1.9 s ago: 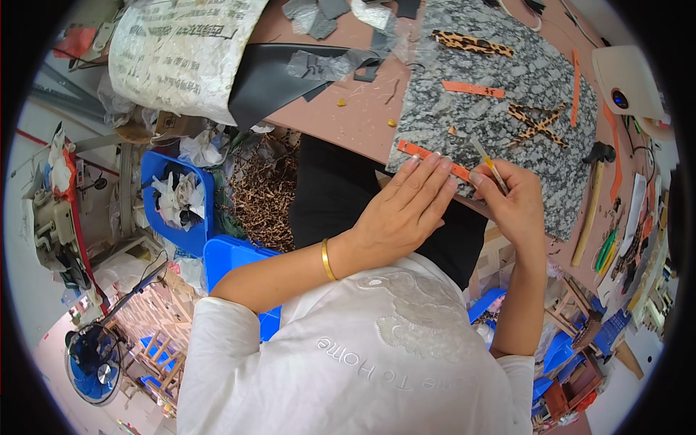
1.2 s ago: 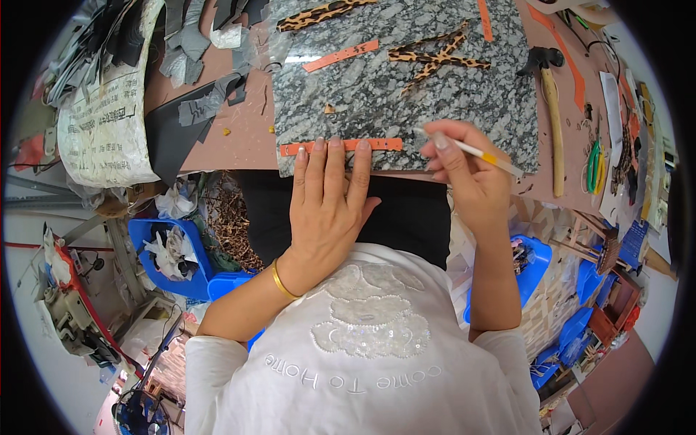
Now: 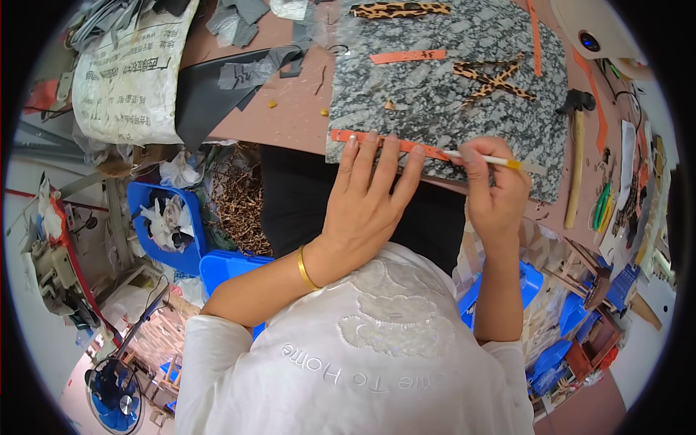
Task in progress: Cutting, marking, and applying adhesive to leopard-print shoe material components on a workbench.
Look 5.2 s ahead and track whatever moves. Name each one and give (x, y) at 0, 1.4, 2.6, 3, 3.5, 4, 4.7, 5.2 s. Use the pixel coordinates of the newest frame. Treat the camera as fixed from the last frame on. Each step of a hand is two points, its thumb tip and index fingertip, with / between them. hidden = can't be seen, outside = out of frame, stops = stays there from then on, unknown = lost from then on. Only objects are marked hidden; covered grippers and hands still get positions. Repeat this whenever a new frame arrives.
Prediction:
white marking pen with yellow band: (495, 161) hidden (397, 124) (400, 118) (504, 141) (495, 155) (495, 156) (480, 163)
orange template strip: (391, 144) (394, 142) (366, 133) (366, 132) (397, 144) (396, 143) (397, 144) (386, 154)
left hand: (395, 197)/(420, 153) (411, 192)/(430, 152) (415, 204)/(421, 164) (415, 205)/(421, 165) (407, 193)/(427, 155) (407, 188)/(430, 152) (408, 189)/(432, 153) (374, 208)/(399, 172)

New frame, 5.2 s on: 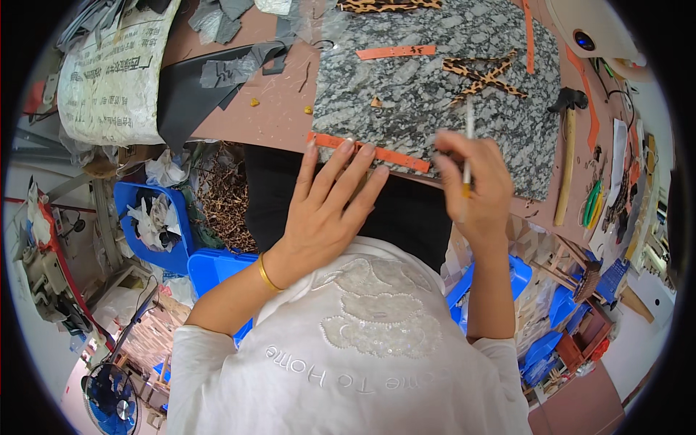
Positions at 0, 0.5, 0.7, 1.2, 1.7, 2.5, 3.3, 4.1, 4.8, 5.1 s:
white marking pen with yellow band: (468, 161) (448, 165) (455, 157) (485, 147) (495, 155) (522, 121) (479, 167) (482, 160) (494, 158) (502, 161)
orange template strip: (370, 151) (401, 157) (407, 148) (404, 132) (365, 65) (291, 85) (414, 137) (396, 132) stops
leopard-print strip: hidden (404, 155) (407, 148) (417, 128) (414, 122) (538, 95) stops
leopard-print strip: (477, 59) (477, 59) (477, 59) (477, 59) (477, 59) (465, 71) hidden hidden hidden hidden
left hand: (359, 206)/(384, 170) (372, 173)/(388, 143) (375, 149)/(391, 136) (382, 134)/(385, 118) (375, 107)/(388, 100) (256, 99)/(287, 96) (381, 145)/(407, 134) (418, 209)/(436, 145) (403, 191)/(432, 143) (403, 189)/(433, 143)
right hand: (441, 158)/(443, 138) (426, 170)/(427, 155) (428, 162)/(432, 148) (450, 142)/(448, 129) (449, 146)/(449, 127) (499, 107)/(504, 101) (456, 158)/(463, 141) (458, 152)/(461, 144) (461, 142)/(459, 144) (472, 143)/(468, 145)

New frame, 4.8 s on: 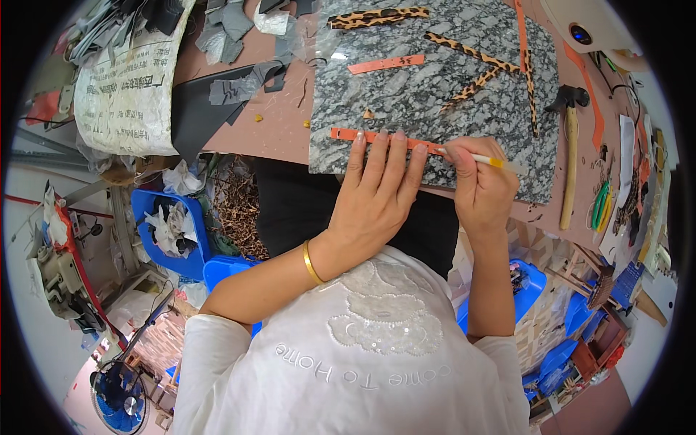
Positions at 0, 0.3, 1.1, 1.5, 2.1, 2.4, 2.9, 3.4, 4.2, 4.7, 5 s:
white marking pen with yellow band: (484, 160) (491, 162) (490, 151) (485, 157) (471, 152) (359, 137) (311, 114) (378, 109) (489, 142) (482, 155) (496, 149)
right hand: (449, 147)/(449, 149) (459, 147)/(457, 149) (450, 142)/(450, 147) (454, 143)/(453, 147) (438, 143)/(438, 146) (334, 145)/(334, 127) (295, 137)/(301, 128) (354, 115)/(359, 116) (464, 131)/(460, 138) (461, 141)/(460, 148) (475, 140)/(476, 132)

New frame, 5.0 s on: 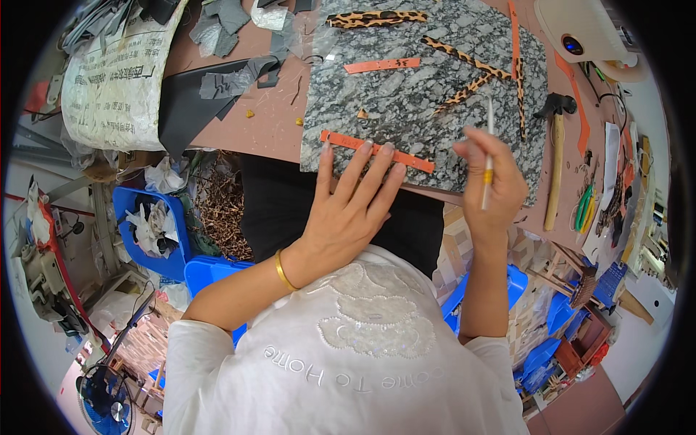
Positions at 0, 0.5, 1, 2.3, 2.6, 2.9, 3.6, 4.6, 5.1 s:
white marking pen with yellow band: (488, 154) (410, 165) (540, 152) (558, 182) (544, 173) (495, 157) (487, 163) stops
orange template strip: (377, 150) (359, 155) (511, 97) (532, 125) (496, 115) (416, 131) (395, 123) (402, 125) (404, 125)
leopard-print strip: hidden (384, 173) (514, 104) stops
leopard-print strip: (464, 92) (464, 92) (479, 88) (423, 135) (424, 140) (407, 131) (399, 118) hidden hidden
left hand: (379, 217)/(402, 168) (358, 186)/(377, 153) (436, 111)/(445, 100) (410, 141)/(409, 128) (397, 143)/(415, 132) (393, 186)/(429, 166) (406, 197)/(420, 138) (409, 189)/(428, 141) (416, 191)/(431, 142)
right hand: (468, 144)/(470, 137) (397, 183)/(395, 169) (533, 138)/(534, 136) (550, 167)/(552, 154) (526, 159)/(529, 144) (465, 151)/(471, 138) (468, 159)/(467, 146) (467, 151)/(461, 154) (467, 149)/(462, 153)

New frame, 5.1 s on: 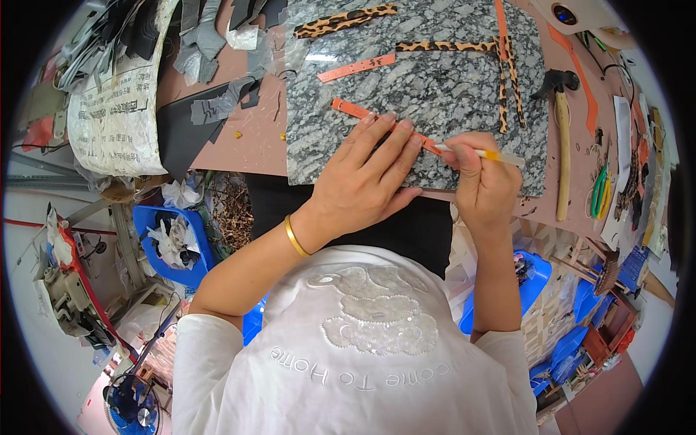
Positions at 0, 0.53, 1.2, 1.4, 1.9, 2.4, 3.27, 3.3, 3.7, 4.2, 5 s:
white marking pen with yellow band: (481, 153) (476, 143) (413, 85) (467, 138) (550, 114) (549, 115) (507, 131) (506, 134) (480, 137) (472, 132) (487, 136)
orange template strip: (389, 125) (387, 124) (378, 113) (379, 118) (497, 72) (501, 70) (414, 134) (416, 135) (423, 134) (391, 131) (392, 130)
leopard-print strip: (447, 46) (447, 46) (447, 46) (447, 46) (444, 47) (393, 130) (418, 139) (418, 140) (403, 133) (387, 127) hidden
left hand: (411, 191)/(419, 140) (410, 189)/(416, 140) (419, 193)/(421, 148) (417, 191)/(422, 140) (420, 49)/(415, 39) (370, 120)/(372, 109) (399, 140)/(414, 129) (398, 141)/(412, 130) (409, 142)/(417, 131) (422, 200)/(428, 143) unknown
right hand: (454, 143)/(452, 147) (447, 132)/(445, 135) (369, 96)/(369, 93) (439, 147)/(441, 124) (528, 118)/(530, 108) (535, 106)/(532, 98) (475, 131)/(476, 112) (480, 133)/(481, 114) (461, 149)/(460, 128) (454, 138)/(453, 126) (460, 130)/(464, 136)

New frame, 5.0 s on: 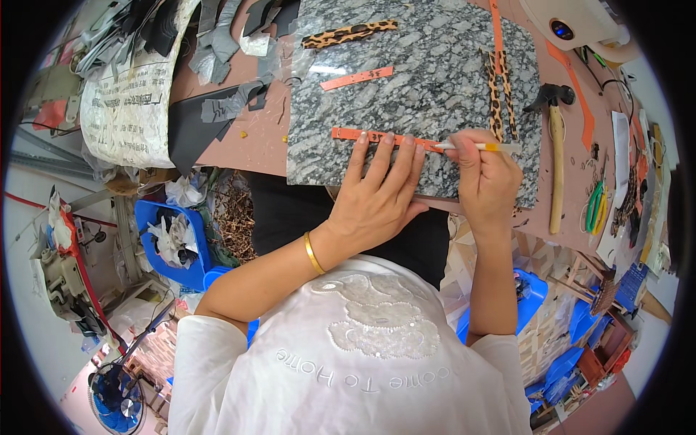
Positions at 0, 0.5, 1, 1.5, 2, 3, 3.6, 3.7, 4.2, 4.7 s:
white marking pen with yellow band: (478, 147) (469, 146) (403, 126) (379, 124) (520, 45) (547, 40) stops
orange template strip: (388, 138) (389, 138) (359, 134) (349, 136) (410, 147) (431, 51) (396, 47) stops
leopard-print strip: (509, 98) (509, 98) (509, 98) (509, 98) (509, 98) (410, 129) (360, 79) (335, 95) (405, 149) (392, 136)
leopard-print strip: (494, 100) (494, 100) (494, 100) (494, 100) (494, 100) (414, 130) (359, 79) (334, 95) (405, 149) (392, 136)
leopard-print strip: (497, 100) (497, 100) (497, 100) (497, 100) (497, 100) (414, 130) (359, 79) (334, 95) (405, 149) (392, 136)
leopard-print strip: hidden hidden hidden hidden (407, 151) (405, 128) (362, 81) (338, 96) (405, 148) (392, 136)
right hand: (452, 139)/(456, 145) (442, 140)/(446, 142) (373, 127)/(373, 125) (358, 125)/(356, 126) (500, 80)/(510, 71) (434, 150)/(435, 141) (385, 124)/(387, 72) (365, 108)/(365, 57) outside outside

